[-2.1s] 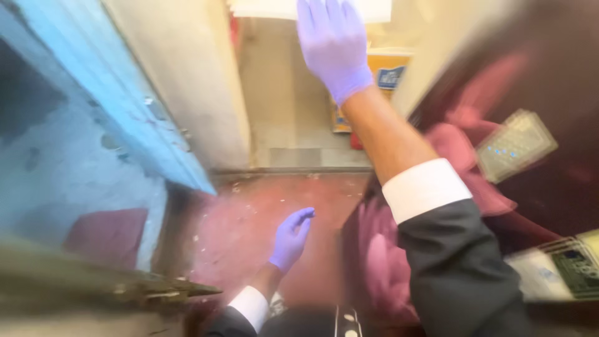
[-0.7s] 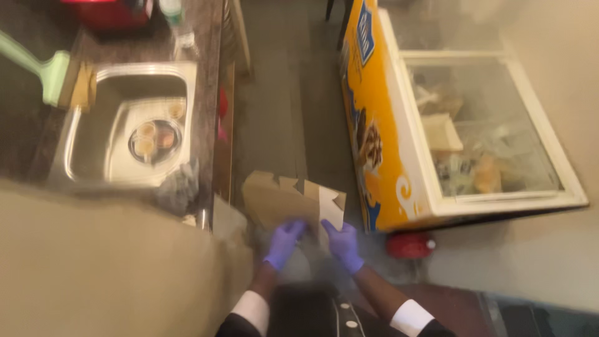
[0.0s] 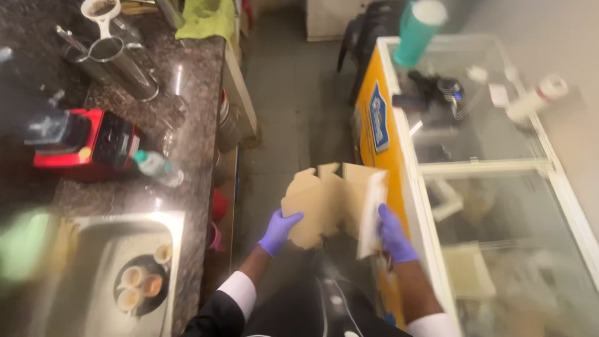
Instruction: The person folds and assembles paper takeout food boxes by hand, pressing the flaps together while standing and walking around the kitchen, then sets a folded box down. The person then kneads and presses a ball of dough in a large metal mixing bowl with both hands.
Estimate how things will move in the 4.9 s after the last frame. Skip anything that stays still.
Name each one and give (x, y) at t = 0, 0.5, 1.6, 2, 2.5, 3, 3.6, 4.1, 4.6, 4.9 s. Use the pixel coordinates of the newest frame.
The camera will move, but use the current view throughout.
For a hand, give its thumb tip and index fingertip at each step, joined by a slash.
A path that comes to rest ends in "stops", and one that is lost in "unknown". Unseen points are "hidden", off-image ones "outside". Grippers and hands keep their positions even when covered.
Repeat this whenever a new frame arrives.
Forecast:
white and brown paper takeout box: (335, 204) (299, 131) outside outside outside outside outside outside outside outside
left hand: (301, 216)/(304, 209) (291, 132)/(293, 125) outside outside outside outside outside outside outside outside
right hand: (380, 202)/(368, 203) (314, 109)/(293, 115) outside outside outside outside outside outside outside outside

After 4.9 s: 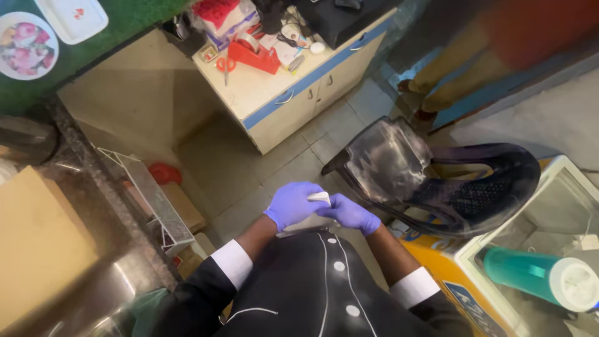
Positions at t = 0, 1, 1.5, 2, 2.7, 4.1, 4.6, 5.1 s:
white and brown paper takeout box: (309, 213) (313, 204) (315, 188) (318, 204) (303, 211) (311, 201) (303, 197) (269, 210)
left hand: (326, 205)/(323, 195) (322, 192)/(319, 162) (324, 209)/(333, 195) (317, 199)/(316, 198) (306, 203)/(311, 204) (305, 195)/(305, 195) (313, 213)/(308, 206) (307, 226)/(304, 228)
right hand: (316, 213)/(311, 211) (330, 218)/(334, 179) (322, 209)/(348, 171) (336, 207)/(354, 179) (337, 222)/(325, 209) (339, 227)/(338, 194) (335, 222)/(333, 218) (338, 231)/(326, 219)

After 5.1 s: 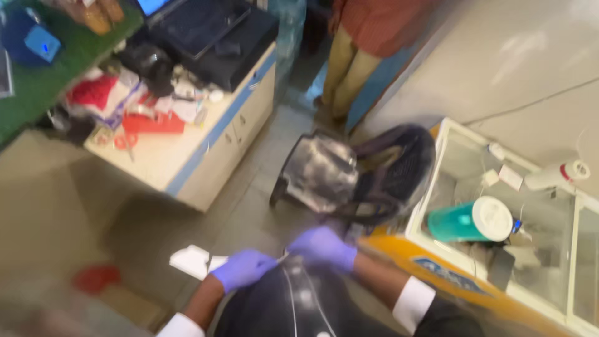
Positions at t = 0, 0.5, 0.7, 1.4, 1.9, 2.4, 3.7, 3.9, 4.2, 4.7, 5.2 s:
white and brown paper takeout box: (229, 264) (248, 272) (247, 275) (258, 275) (244, 261) (260, 199) (239, 181) (233, 177) (233, 190) (249, 193) (239, 175)
left hand: (272, 264)/(271, 267) (256, 260)/(265, 259) (255, 263)/(262, 262) (265, 262)/(268, 262) (263, 247)/(261, 243) (250, 189)/(246, 177) (242, 176)/(241, 193) (239, 176)/(241, 190) (256, 190)/(260, 202) (269, 205)/(268, 196) (260, 196)/(263, 188)
right hand: (302, 256)/(287, 249) (288, 246)/(286, 239) (285, 238)/(284, 236) (282, 247)/(286, 236) (268, 236)/(268, 227) (264, 227)/(279, 198) (273, 207)/(265, 192) (267, 202)/(260, 189) (270, 200)/(265, 185) (265, 209)/(292, 167) (277, 227)/(298, 188)

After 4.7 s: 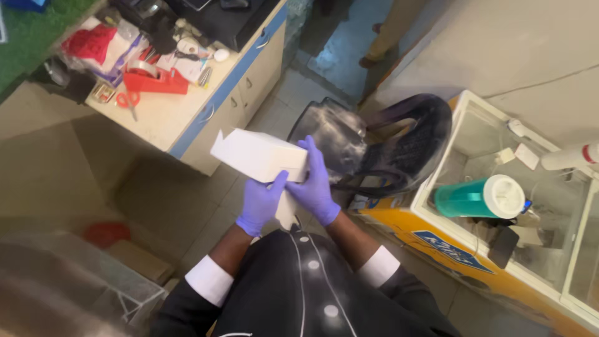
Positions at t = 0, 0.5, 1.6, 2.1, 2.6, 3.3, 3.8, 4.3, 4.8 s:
white and brown paper takeout box: (267, 164) (259, 146) (269, 193) (265, 198) (269, 190) (270, 192) (292, 167) (288, 173) (276, 171)
left hand: (286, 176)/(285, 167) (279, 167)/(281, 159) (286, 187)/(287, 187) (291, 192)/(289, 189) (291, 195)/(288, 192) (275, 192)/(274, 190) (289, 199)/(282, 164) (271, 194)/(264, 191) (270, 191)/(266, 189)
right hand: (282, 179)/(310, 140) (293, 197)/(316, 161) (298, 204)/(304, 192) (305, 222)/(306, 206) (298, 214)/(302, 208) (286, 221)/(282, 178) (289, 205)/(286, 200) (291, 203)/(286, 196) (291, 194)/(289, 174)

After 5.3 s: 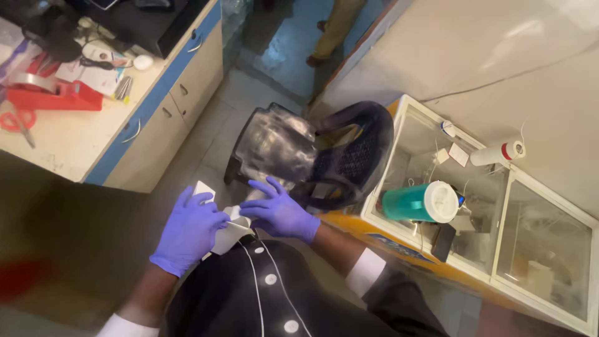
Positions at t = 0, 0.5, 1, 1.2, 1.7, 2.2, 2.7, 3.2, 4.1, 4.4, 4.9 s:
white and brown paper takeout box: (223, 220) (214, 196) (157, 125) (147, 101) (194, 45) outside outside outside outside outside outside
left hand: (217, 224)/(223, 222) (240, 211)/(234, 205) (185, 135)/(183, 125) (171, 108)/(174, 102) (208, 60)/(204, 61) outside outside outside outside outside outside
right hand: (255, 230)/(241, 213) (245, 216)/(237, 207) (196, 143)/(197, 132) (186, 122)/(191, 110) (223, 72)/(228, 69) outside outside outside outside outside outside

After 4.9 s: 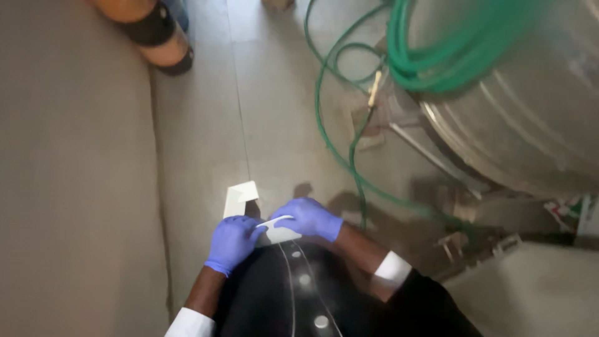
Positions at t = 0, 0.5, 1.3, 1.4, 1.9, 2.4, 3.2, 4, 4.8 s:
white and brown paper takeout box: (262, 217) (261, 75) outside outside outside outside outside outside outside
left hand: (265, 227)/(258, 227) (263, 78)/(259, 78) outside outside outside outside outside outside outside
right hand: (279, 223)/(276, 218) (285, 75)/(285, 72) outside outside outside outside outside outside outside

